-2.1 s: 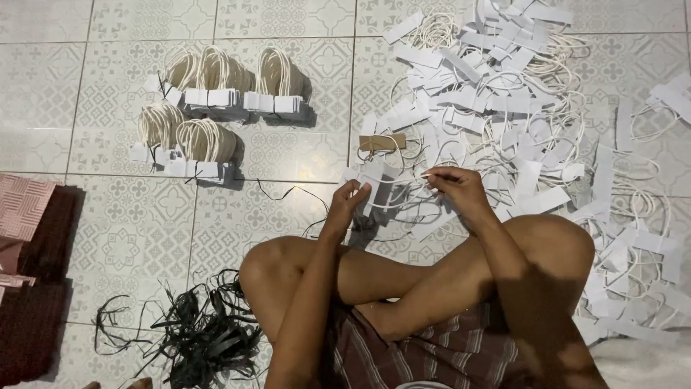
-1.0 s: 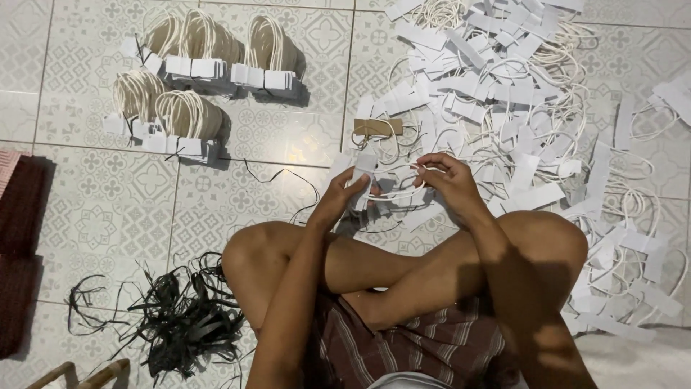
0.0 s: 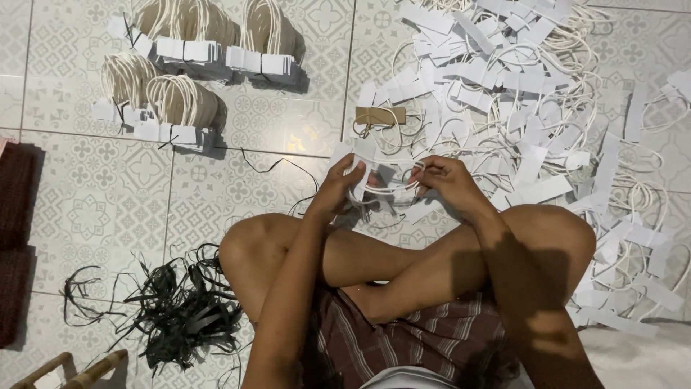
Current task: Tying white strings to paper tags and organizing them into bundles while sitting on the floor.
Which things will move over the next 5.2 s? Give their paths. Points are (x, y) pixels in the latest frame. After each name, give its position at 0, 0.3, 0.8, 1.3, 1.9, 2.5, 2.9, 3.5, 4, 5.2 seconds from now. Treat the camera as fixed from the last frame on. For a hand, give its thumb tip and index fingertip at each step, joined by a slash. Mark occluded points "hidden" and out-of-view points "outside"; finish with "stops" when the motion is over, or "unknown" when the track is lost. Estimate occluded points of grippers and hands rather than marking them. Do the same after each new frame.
bunch of white paper tags with string loops: (374, 180) (374, 181) (374, 180) (389, 165) (376, 182) (387, 186) (397, 175) (398, 187) (405, 182) (380, 166)
left hand: (355, 165)/(358, 158) (361, 165)/(365, 158) (353, 167)/(356, 160) (348, 151)/(356, 139) (390, 189)/(388, 157) (368, 192)/(380, 171) (379, 183)/(380, 148) (375, 196)/(390, 167) (383, 184)/(398, 173) (347, 158)/(353, 150)
right hand: (415, 175)/(413, 169) (414, 176)/(411, 169) (416, 172)/(413, 166) (465, 139)/(464, 134) (390, 196)/(387, 181) (387, 196)/(398, 151) (404, 180)/(416, 141) (405, 190)/(412, 156) (413, 177)/(419, 158) (471, 163)/(463, 153)

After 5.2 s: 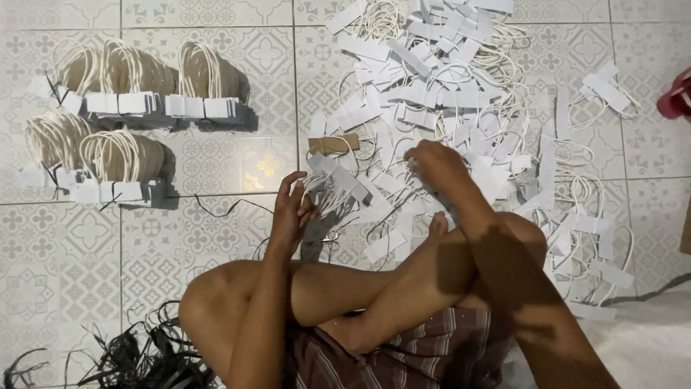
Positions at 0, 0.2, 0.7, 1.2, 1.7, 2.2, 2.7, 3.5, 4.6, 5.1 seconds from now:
bunch of white paper tags with string loops: (334, 186) (332, 186) (335, 183) (333, 184) (328, 179) (320, 175) (333, 193) (331, 203) (317, 196) (311, 195)
white paper tag with string loop: hidden hidden (404, 148) (367, 197) (338, 188) (342, 193) (337, 196) (341, 201) (321, 192) (309, 185)
left hand: (299, 182)/(304, 173) (298, 182)/(304, 175) (302, 180)/(309, 173) (329, 191)/(338, 178) (324, 186)/(331, 184) (318, 184)/(324, 186) (325, 189)/(331, 192) (331, 193)/(325, 208) (312, 185)/(312, 182) (307, 184)/(307, 187)
right hand: (418, 169)/(410, 161) (416, 173)/(409, 174) (409, 122)/(413, 120) (366, 165)/(365, 161) (366, 170)/(363, 166) (363, 183)/(357, 165) (364, 178)/(358, 156) (366, 217)/(361, 203) (357, 195)/(353, 190) (405, 160)/(410, 144)

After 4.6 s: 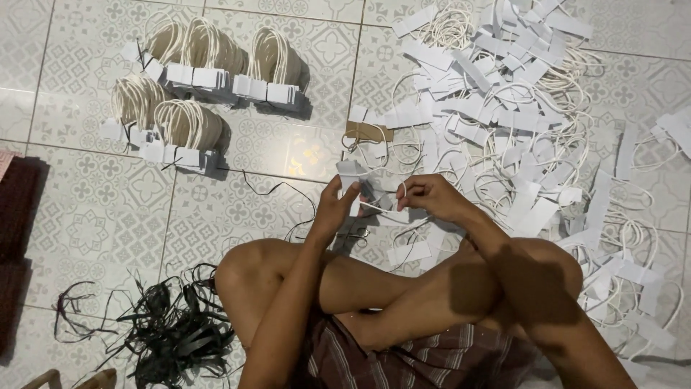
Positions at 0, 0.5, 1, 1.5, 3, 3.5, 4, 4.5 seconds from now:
white paper tag with string loop: (365, 192) (355, 184) (353, 186) (353, 184) hidden hidden hidden hidden
white paper tag with string loop: hidden hidden (433, 176) (419, 182) (417, 175) (382, 191) (374, 193) hidden
left hand: (358, 185)/(358, 181) (353, 183)/(353, 186) (352, 182)/(353, 183) (348, 179)/(349, 182) (350, 186)/(345, 168) (351, 191)/(364, 201) (372, 190)/(380, 201) (361, 191)/(365, 202)
right hand: (400, 202)/(396, 196) (455, 176)/(463, 160) (455, 151)/(453, 143) (432, 173)/(447, 150) (475, 144)/(468, 134) (429, 159)/(422, 152) (409, 171)/(405, 153) (406, 178)/(404, 189)

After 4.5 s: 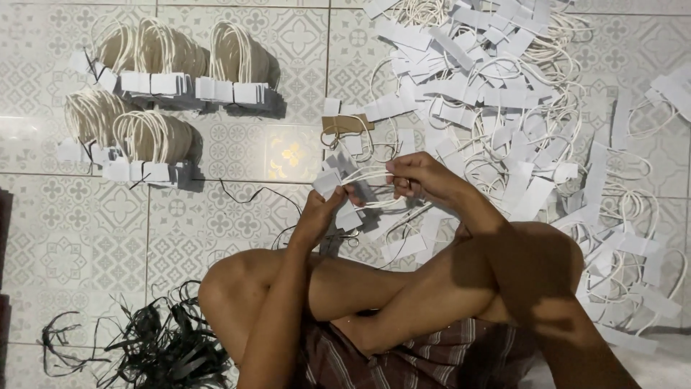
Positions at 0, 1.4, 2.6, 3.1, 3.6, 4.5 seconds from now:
bunch of white paper tags with string loops: (351, 187) (356, 180) (371, 195) (378, 197) (384, 199) (380, 191)
left hand: (343, 185)/(349, 195) (336, 208)/(344, 173) (352, 199)/(359, 182) (357, 207)/(366, 202) (361, 207)/(368, 200) (347, 191)/(353, 189)
right hand: (390, 166)/(389, 178) (375, 180)/(382, 132) (384, 186)/(375, 160) (388, 187)/(373, 157) (398, 193)/(382, 164) (483, 174)/(473, 156)

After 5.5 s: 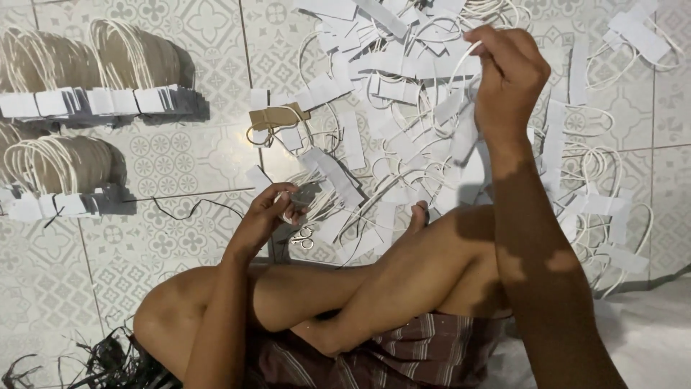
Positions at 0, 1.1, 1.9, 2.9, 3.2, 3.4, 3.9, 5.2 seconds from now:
bunch of white paper tags with string loops: (323, 186) (326, 188) (284, 181) (293, 192) (298, 190) (304, 181) (288, 190) (283, 183)
white paper tag with string loop: (464, 113) (449, 128) (286, 159) (289, 171) (280, 165) (286, 169) (282, 191) (282, 189)
left hand: (286, 193)/(298, 190) (292, 193)/(303, 188) (234, 180)/(256, 158) (277, 200)/(284, 187) (242, 172)/(297, 177) (270, 178)/(282, 170) (283, 190)/(267, 156) (273, 185)/(267, 157)
right hand: (479, 46)/(467, 35) (433, 99)/(438, 66) (343, 146)/(338, 115) (327, 140)/(321, 131) (325, 135)/(319, 134) (321, 143)/(315, 144) (317, 149)/(312, 150) (316, 150)/(306, 143)

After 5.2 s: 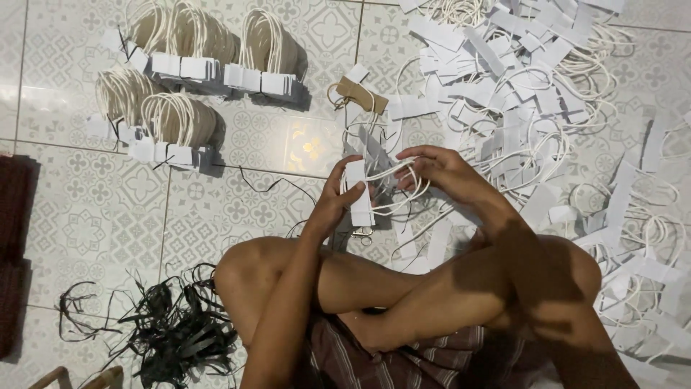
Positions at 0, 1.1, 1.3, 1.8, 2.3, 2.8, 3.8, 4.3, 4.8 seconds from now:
bunch of white paper tags with string loops: (373, 186) (396, 291) (404, 295) (456, 357) (431, 337) (405, 341) (401, 315) (400, 321) (400, 323)
left hand: (366, 186)/(362, 161) (401, 326)/(394, 279) (410, 336)/(394, 289) outside/(495, 383) (445, 381)/(454, 329) outside (403, 364)/(375, 363) (389, 375)/(371, 367) outside/(369, 373)
right hand: (414, 162)/(401, 156) (400, 320)/(396, 295) (395, 336)/(415, 305) (416, 345)/(423, 304) (433, 322)/(428, 307) outside (408, 364)/(426, 375) (410, 375)/(419, 372) (415, 377)/(424, 376)

